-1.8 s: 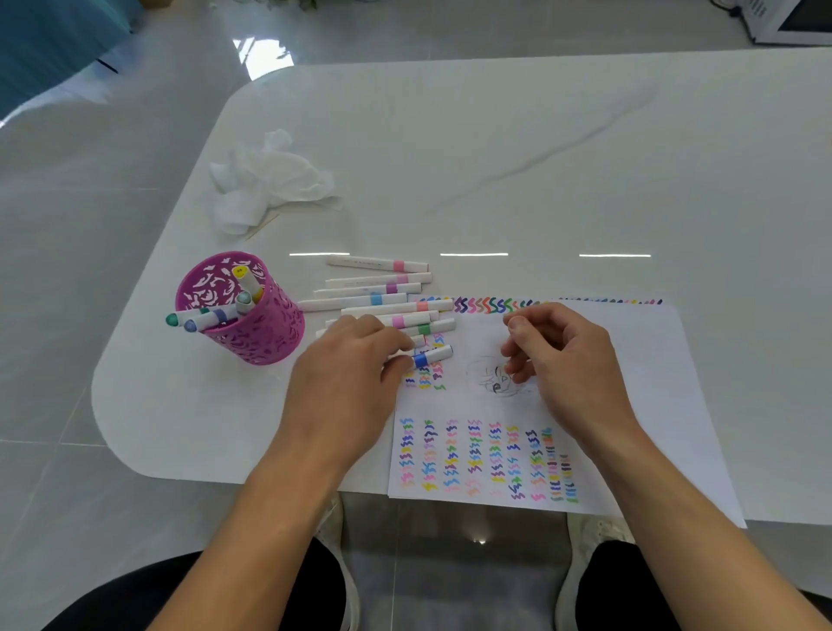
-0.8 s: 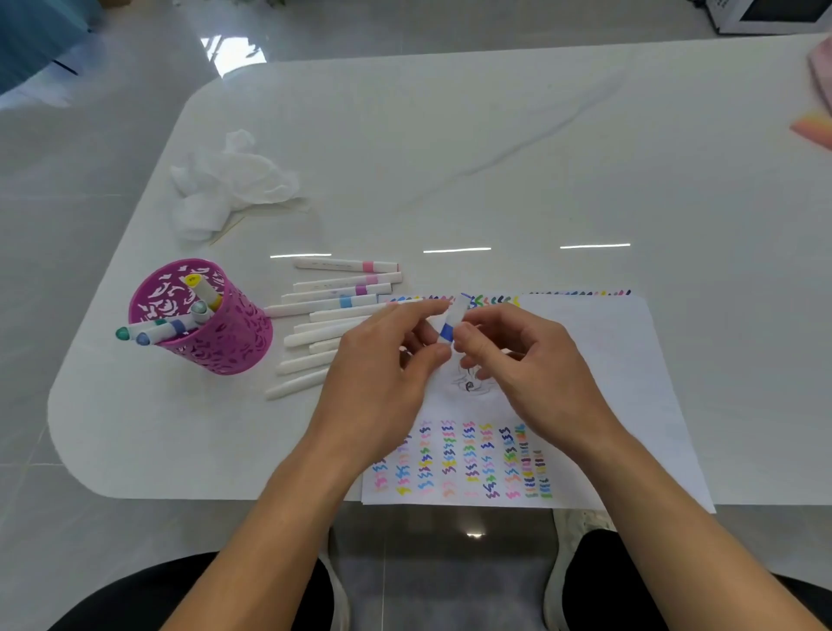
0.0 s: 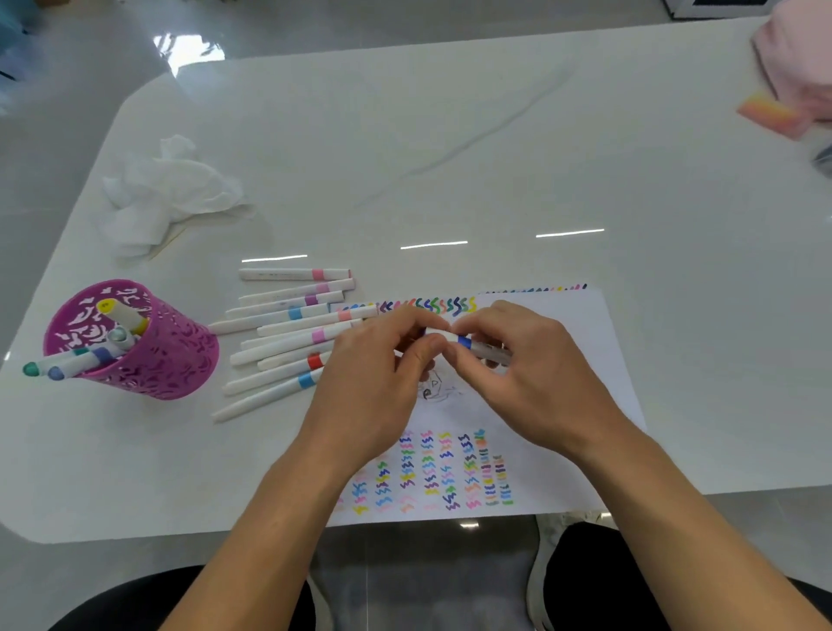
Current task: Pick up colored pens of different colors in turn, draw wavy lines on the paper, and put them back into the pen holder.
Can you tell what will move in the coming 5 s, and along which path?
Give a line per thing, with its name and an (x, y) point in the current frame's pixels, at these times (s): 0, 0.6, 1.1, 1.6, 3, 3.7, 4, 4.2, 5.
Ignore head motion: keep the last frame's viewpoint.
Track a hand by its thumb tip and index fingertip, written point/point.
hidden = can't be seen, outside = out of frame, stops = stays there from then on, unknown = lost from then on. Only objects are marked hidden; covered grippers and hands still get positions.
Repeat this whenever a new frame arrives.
white marker with dark blue band: (486, 350) (481, 363) (482, 365) (493, 350) (530, 321) (529, 322) (530, 324) (541, 317) (512, 303)
left hand: (437, 333)/(451, 323) (429, 343)/(451, 343) (425, 343)/(449, 342) (419, 323)/(435, 311) (424, 345)/(433, 329) (423, 342)/(430, 328) (421, 341)/(430, 327) (418, 342)/(428, 330) (407, 320)/(426, 305)
right hand: (446, 345)/(450, 340) (443, 354)/(471, 375) (438, 353)/(486, 384) (466, 330)/(463, 338) (500, 308)/(512, 310) (496, 307)/(510, 314) (497, 314)/(507, 320) (509, 303)/(519, 305) (474, 289)/(466, 303)

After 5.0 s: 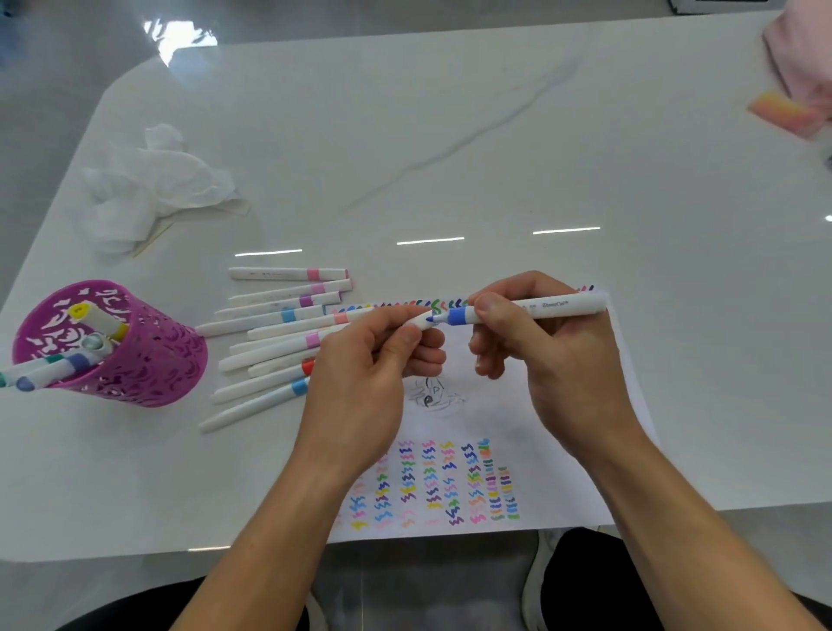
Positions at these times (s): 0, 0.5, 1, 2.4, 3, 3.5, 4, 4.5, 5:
white marker with dark blue band: (523, 310) (510, 315) (505, 322) (133, 263) (73, 272) (119, 320) (115, 325) stops
white marker with light blue band: (266, 401) (266, 401) (266, 401) (266, 401) (266, 401) (266, 401) (266, 401) (317, 388) (361, 338)
left hand: (409, 325)/(429, 309) (417, 328)/(448, 321) (419, 337)/(445, 320) (113, 265)/(116, 210) (56, 272)/(39, 216) (128, 322)/(113, 276) (292, 351)/(298, 324) (328, 385)/(321, 362) (353, 349)/(373, 304)
right hand: (483, 295)/(474, 310) (474, 302)/(473, 321) (469, 313)/(472, 330) (535, 280)/(502, 297) (532, 282)/(502, 296) (532, 281)/(501, 295) (533, 276)/(502, 291) (534, 290)/(503, 310) (494, 307)/(480, 332)

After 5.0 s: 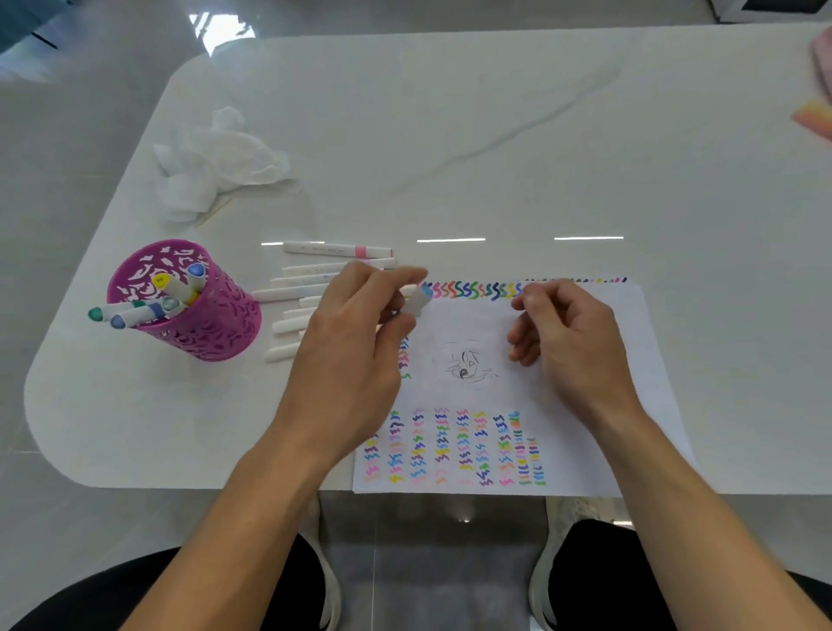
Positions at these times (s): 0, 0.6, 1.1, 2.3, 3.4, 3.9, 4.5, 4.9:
white marker with light blue band: (413, 302) (525, 311) (557, 340) (578, 300) (568, 277) (579, 293) stops
left hand: (403, 314)/(424, 273) (480, 300)/(487, 294) (506, 332)/(513, 329) (482, 303)/(489, 289) (467, 329)/(467, 317) stops
right hand: (531, 287)/(516, 310) (487, 312)/(476, 298) (513, 339)/(520, 345) (564, 301)/(543, 266) (546, 292)/(565, 258) (545, 282)/(559, 285) (538, 290)/(558, 296) (538, 299)/(558, 302)

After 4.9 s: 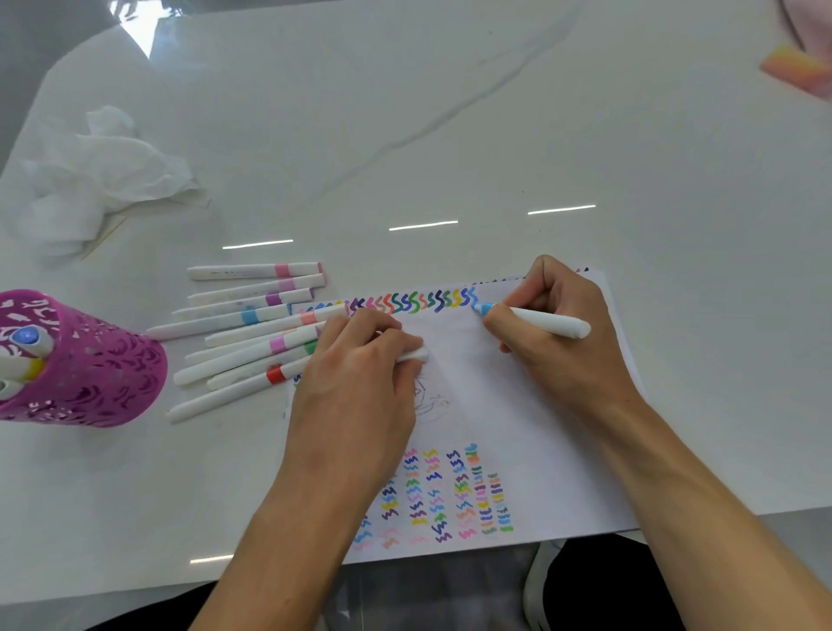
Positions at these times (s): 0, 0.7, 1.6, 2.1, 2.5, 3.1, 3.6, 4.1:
white marker with light blue band: (534, 319) (544, 271) (483, 291) (476, 301) (394, 300) (85, 293) outside (5, 337)
left hand: (414, 357)/(413, 340) (420, 351)/(416, 327) (403, 344)/(421, 325) (390, 348)/(411, 328) (337, 315)/(337, 297) (59, 304)/(46, 248) outside outside
right hand: (492, 313)/(516, 314) (515, 277)/(488, 274) (448, 288)/(437, 302) (441, 301)/(427, 319) (401, 303)/(390, 311) (422, 326)/(417, 322) stops

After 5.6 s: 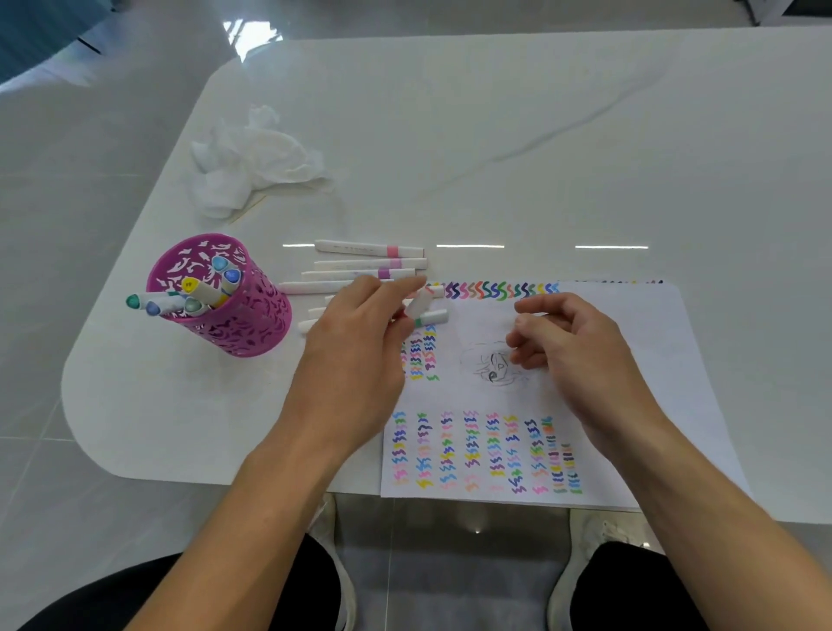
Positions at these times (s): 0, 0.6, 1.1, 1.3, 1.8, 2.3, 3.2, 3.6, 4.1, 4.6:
white marker with red band: (417, 304) (503, 302) (584, 350) (592, 348) (607, 318) (601, 290) (645, 295) (632, 297) (637, 300) (683, 278)
left hand: (405, 315)/(420, 271) (500, 303)/(501, 290) (518, 326)/(540, 335) (518, 327)/(544, 333) (505, 302)/(512, 293) (497, 327)/(506, 315) (498, 326)/(507, 316) (494, 327)/(504, 317) (496, 326)/(505, 315) (500, 319)/(507, 312)
right hand: (523, 317)/(514, 304) (510, 314)/(505, 314) (538, 340)/(557, 369) (544, 336)/(582, 373) (591, 315)/(584, 283) (600, 309)/(583, 279) (597, 285)/(612, 295) (580, 290)/(598, 300) (587, 292)/(601, 304) (624, 264)/(629, 265)

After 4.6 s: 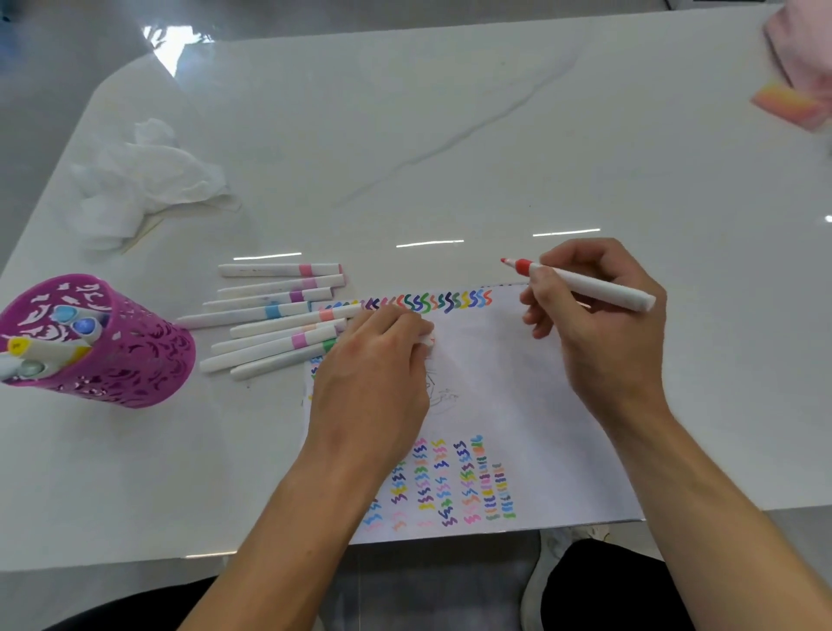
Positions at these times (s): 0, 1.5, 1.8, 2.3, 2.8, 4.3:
white marker with red band: (582, 284) (460, 325) (456, 329) (286, 286) (9, 248) (98, 313)
left hand: (420, 335)/(428, 327) (372, 338)/(394, 328) (373, 341)/(392, 330) (273, 276)/(261, 251) outside (296, 357)/(303, 334)
right hand: (536, 267)/(542, 267) (430, 320)/(413, 322) (420, 327)/(400, 323) (433, 309)/(422, 301) (443, 316)/(430, 312) (454, 309)/(442, 304)

